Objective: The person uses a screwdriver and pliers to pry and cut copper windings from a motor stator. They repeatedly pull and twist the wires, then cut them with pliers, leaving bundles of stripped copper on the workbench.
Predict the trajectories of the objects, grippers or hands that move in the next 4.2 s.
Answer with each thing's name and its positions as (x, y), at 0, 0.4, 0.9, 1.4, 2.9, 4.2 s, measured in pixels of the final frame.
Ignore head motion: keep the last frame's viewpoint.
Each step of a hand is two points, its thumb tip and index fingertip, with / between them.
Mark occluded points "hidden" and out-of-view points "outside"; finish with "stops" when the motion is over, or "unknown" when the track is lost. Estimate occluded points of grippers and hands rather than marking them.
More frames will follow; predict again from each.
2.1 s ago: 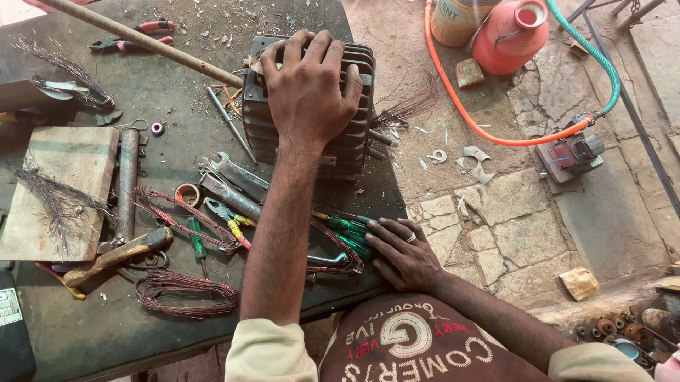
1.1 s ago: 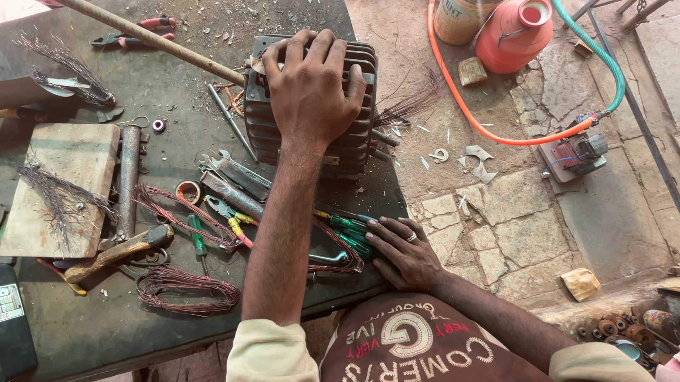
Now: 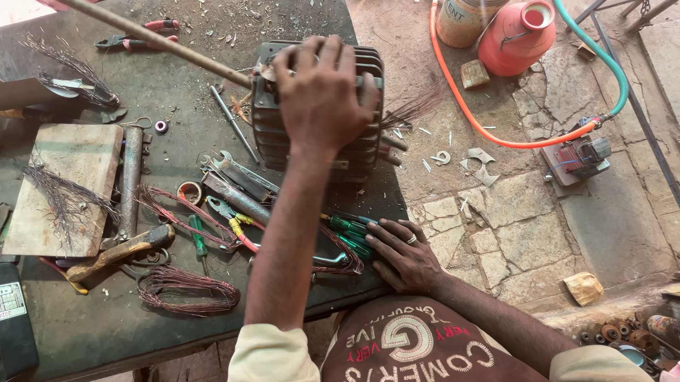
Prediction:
black finned motor stator: (317, 111) (315, 113) (329, 109) (350, 109) (367, 94) (350, 109)
long steel rod with forked end: (161, 42) (161, 42) (161, 42) (161, 42) (172, 71) (185, 96)
bundle of copper winding wire: (412, 109) (412, 109) (412, 109) (412, 109) (424, 154) (410, 156)
left hand: (362, 70)/(340, 49) (362, 71)/(341, 47) (371, 72)/(348, 42) (359, 86)/(339, 59) (364, 84)/(350, 61) (345, 92)/(339, 63)
right hand: (374, 262)/(369, 235) (377, 264)/(371, 236) (387, 267)/(383, 234) (410, 239)/(408, 207) (383, 175)/(382, 147) (370, 183)/(378, 166)

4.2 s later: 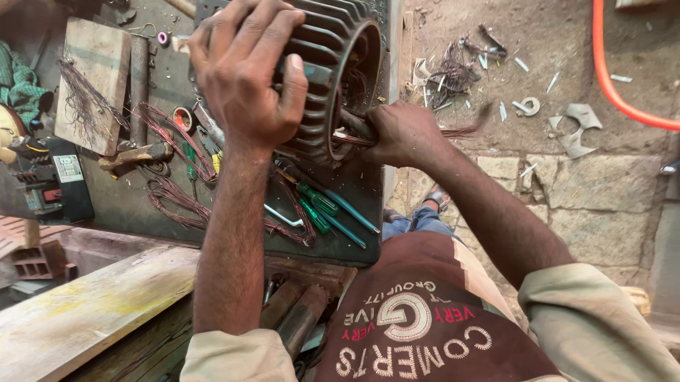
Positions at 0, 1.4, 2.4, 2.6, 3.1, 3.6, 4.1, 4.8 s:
black finned motor stator: (297, 76) (275, 85) (305, 107) (298, 87) (317, 121) (323, 85) (337, 61) (343, 68)
long steel rod with forked end: (183, 6) hidden outside outside outside (165, 37) (192, 6) (210, 23)
bundle of copper winding wire: (425, 134) (435, 146) hidden hidden hidden hidden (428, 127) (479, 186)
left hand: (290, 54)/(294, 9) (303, 51)/(296, 7) (335, 64)/(312, 33) (323, 46)/(306, 25) (331, 54)/(320, 29) (368, 36)/outside (371, 16)/outside (382, 19)/outside
right hand: (357, 154)/(378, 136) (361, 158)/(382, 150) (355, 118)/(373, 101) (379, 121)/(394, 103) (409, 121)/(412, 92) (426, 171)/(431, 132) (489, 108)/(437, 100) (480, 107)/(445, 105)

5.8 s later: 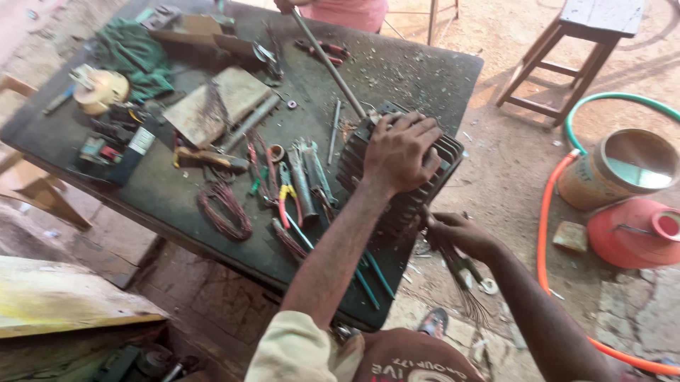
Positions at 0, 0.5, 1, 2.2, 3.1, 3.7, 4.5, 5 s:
black finned motor stator: (401, 168) (402, 168) (406, 168) (440, 163) (442, 165) (429, 169) (417, 167) (399, 168)
long steel rod with forked end: (329, 66) (350, 89) (338, 67) hidden hidden hidden hidden hidden
bundle of copper winding wire: (459, 278) (459, 278) (464, 264) (458, 235) (464, 215) (458, 216) (434, 218) (425, 220)
left hand: (438, 151)/(436, 128) (433, 151)/(435, 133) (438, 146)/(439, 127) (451, 150)/(458, 132) (440, 151)/(448, 136) (441, 155)/(445, 140) (419, 150)/(428, 136) (333, 198)/(324, 193)
right hand: (433, 222)/(426, 227) (472, 208)/(435, 228) (466, 214)/(440, 231) (445, 265)/(442, 248) (475, 226)/(471, 228) (472, 238)/(471, 229) (440, 225)/(433, 220) (432, 224)/(425, 221)

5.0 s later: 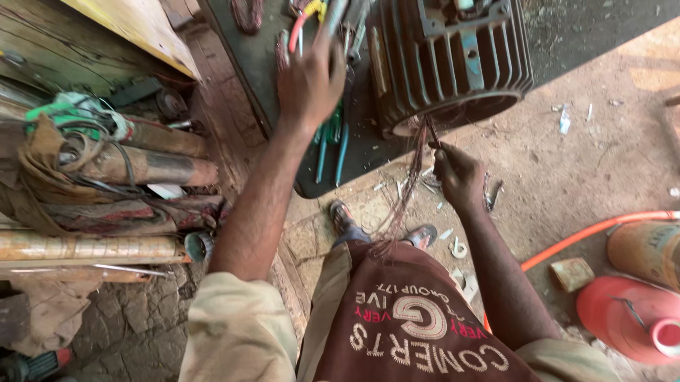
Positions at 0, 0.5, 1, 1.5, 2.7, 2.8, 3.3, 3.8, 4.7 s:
black finned motor stator: (452, 58) (452, 58) (452, 58) (452, 58) (444, 41) (446, 41) (446, 44) (449, 51) (458, 42)
green-handled screwdriver: hidden (340, 96) (372, 145) (451, 210) (457, 177) (458, 179) (453, 183) (461, 184) (455, 185)
left hand: (346, 52)/(340, 41) (338, 105)/(330, 106) (374, 156)/(373, 144) (400, 71)/(406, 38) (471, 51)/(484, 9) (471, 50)/(487, 12) (470, 50)/(484, 21) (469, 54)/(481, 30) (470, 46)/(484, 27)
right hand: (441, 152)/(436, 144) (446, 159)/(443, 149) (418, 202)/(451, 160) (444, 224)/(458, 195) (451, 193)/(452, 167) (452, 193)/(452, 167) (442, 191)/(449, 165) (456, 193)/(463, 170) (443, 197)/(450, 168)

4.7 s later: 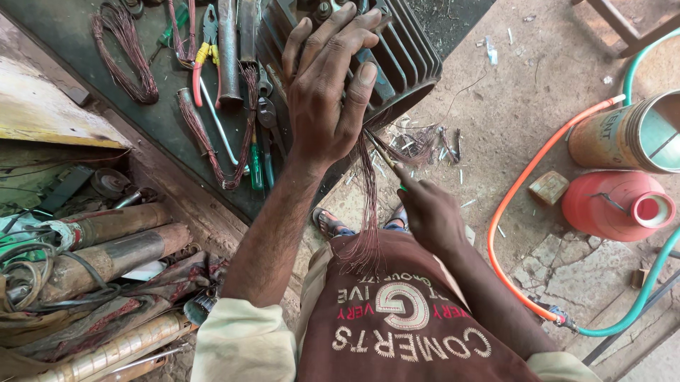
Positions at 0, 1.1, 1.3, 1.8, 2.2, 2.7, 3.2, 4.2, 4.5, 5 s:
black finned motor stator: (356, 58) (341, 49) (335, 52) (306, 63) (306, 63) (321, 58) (322, 66) (320, 69) (319, 73) (326, 73)
green-handled screwdriver: (406, 183) (423, 214) (415, 226) (399, 229) (388, 226) (325, 194) (246, 162) stops
left hand: (365, 65)/(373, 41) (358, 57)/(363, 42) (353, 56)/(357, 30) (299, 54)/(307, 42) outside (372, 41)/outside (363, 56)/(354, 2) (357, 59)/(372, 35) (352, 58)/(364, 36) (371, 36)/(366, 35)
right hand: (401, 194)/(398, 165) (426, 229)/(419, 204) (418, 240)/(408, 215) (401, 249)/(389, 221) (387, 244)/(377, 211) (314, 208)/(304, 184) (307, 219)/(303, 207) (337, 242)/(336, 235) (339, 242)/(339, 237) (381, 218)/(379, 208)

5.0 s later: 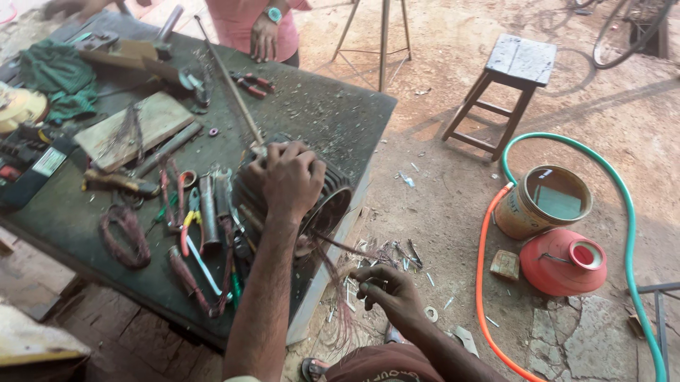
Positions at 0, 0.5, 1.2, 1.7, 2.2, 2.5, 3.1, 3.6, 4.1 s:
small blue-handled cutting pliers: hidden hidden (123, 92) (123, 92) (123, 92) (123, 92) (123, 92) (372, 137) (374, 135)
left hand: (316, 164)/(313, 165) (326, 166)/(321, 160) (316, 165)/(321, 169) (315, 169)/(315, 154) (313, 167)/(314, 153) (311, 166)/(313, 154) (309, 166)/(309, 153) (308, 165)/(309, 154) (300, 166)/(301, 154)
right hand: (365, 287)/(361, 280) (396, 275)/(390, 267) (419, 275)/(413, 269) (424, 277)/(418, 272) (419, 278)/(415, 272) (419, 277)/(415, 272) (416, 188)/(411, 181) (371, 152)/(377, 142) (369, 144)/(376, 135)

